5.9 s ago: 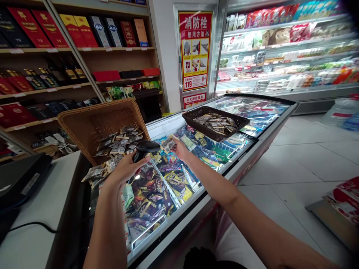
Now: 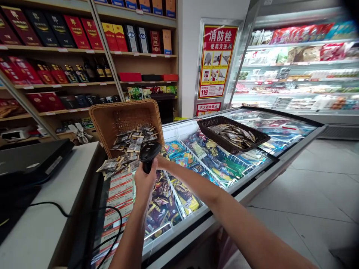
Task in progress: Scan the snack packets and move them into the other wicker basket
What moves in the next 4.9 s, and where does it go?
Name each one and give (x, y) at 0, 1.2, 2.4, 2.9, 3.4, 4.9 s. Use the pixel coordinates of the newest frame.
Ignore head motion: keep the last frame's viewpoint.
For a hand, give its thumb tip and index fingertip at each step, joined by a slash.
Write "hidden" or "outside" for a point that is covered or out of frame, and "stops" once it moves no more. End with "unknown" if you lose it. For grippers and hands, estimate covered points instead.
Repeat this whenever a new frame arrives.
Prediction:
black handheld barcode scanner: (149, 152) hidden (171, 158) (170, 166) hidden (171, 158)
small clear and gold snack packet: hidden (191, 140) (213, 129) hidden hidden hidden
right hand: (145, 161)/(144, 161) (188, 143)/(190, 142) (212, 130)/(214, 126) (180, 129)/(179, 125) (116, 174)/(104, 169) (199, 132)/(196, 135)

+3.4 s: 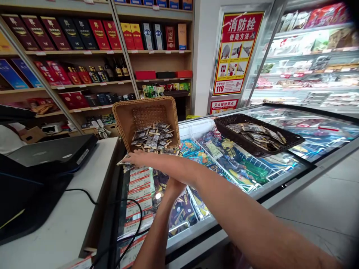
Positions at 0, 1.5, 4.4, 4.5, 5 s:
small clear and gold snack packet: hidden (212, 142) (204, 141) (205, 140) (208, 139)
left hand: (188, 176)/(186, 172) (195, 166)/(186, 172) (191, 162)/(184, 168) (196, 166)/(188, 171) (195, 166)/(188, 169)
right hand: (134, 168)/(123, 162) (218, 130)/(214, 133) (203, 144)/(208, 137) (203, 144)/(208, 138) (206, 143)/(211, 140)

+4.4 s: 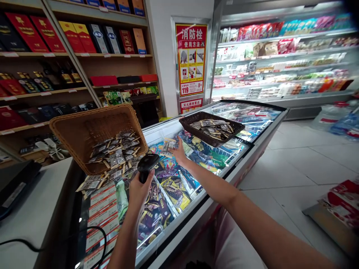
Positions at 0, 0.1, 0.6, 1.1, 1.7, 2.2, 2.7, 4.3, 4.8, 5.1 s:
black handheld barcode scanner: (148, 163) (154, 164) (155, 163) (154, 164) (135, 163) (127, 162) (138, 162) (154, 166) (151, 167) (149, 167)
small clear and gold snack packet: (170, 145) (171, 144) (173, 143) (206, 119) hidden hidden hidden hidden hidden hidden
small clear and gold snack packet: hidden hidden hidden hidden (86, 187) (86, 187) (86, 187) (86, 187) (79, 191) (79, 189)
left hand: (154, 170)/(150, 178) (160, 173)/(155, 179) (160, 173)/(155, 177) (159, 172)/(153, 180) (142, 169)/(141, 174) (134, 169)/(134, 171) (146, 167)/(143, 176) (162, 172)/(157, 181) (162, 178)/(159, 183) unknown
right hand: (169, 149)/(173, 140) (169, 148)/(173, 141) (172, 147)/(177, 142) (210, 115)/(216, 110) (141, 162)/(140, 163) unknown

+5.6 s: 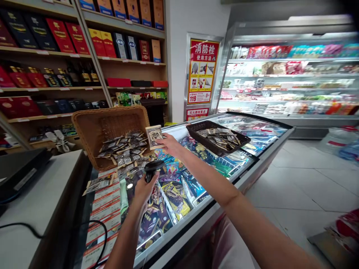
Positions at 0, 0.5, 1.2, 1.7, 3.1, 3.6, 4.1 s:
black handheld barcode scanner: (153, 167) (153, 162) (158, 163) (154, 161) (159, 169) (126, 158) (135, 159)
small clear and gold snack packet: (154, 137) (184, 150) (179, 157) (182, 147) hidden hidden hidden
small clear and gold snack packet: (100, 183) (100, 183) (100, 183) (100, 183) (100, 183) (112, 172) (122, 162)
left hand: (161, 171)/(155, 180) (162, 169)/(154, 176) (165, 170)/(158, 176) (162, 168)/(155, 175) (166, 174)/(159, 182) (134, 163)/(131, 173) (145, 164)/(141, 172)
right hand: (152, 141)/(157, 137) (185, 143)/(183, 145) (177, 152)/(179, 150) (178, 150)/(180, 150) (184, 134)/(186, 132) unknown

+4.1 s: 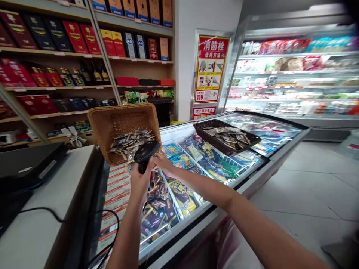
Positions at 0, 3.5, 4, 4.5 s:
black handheld barcode scanner: (146, 153) (150, 157) (155, 155) (161, 158)
small clear and gold snack packet: hidden hidden (180, 142) (186, 149)
left hand: (156, 158)/(151, 166) (156, 162)/(154, 166) (162, 162)/(158, 170) (166, 164)/(161, 173)

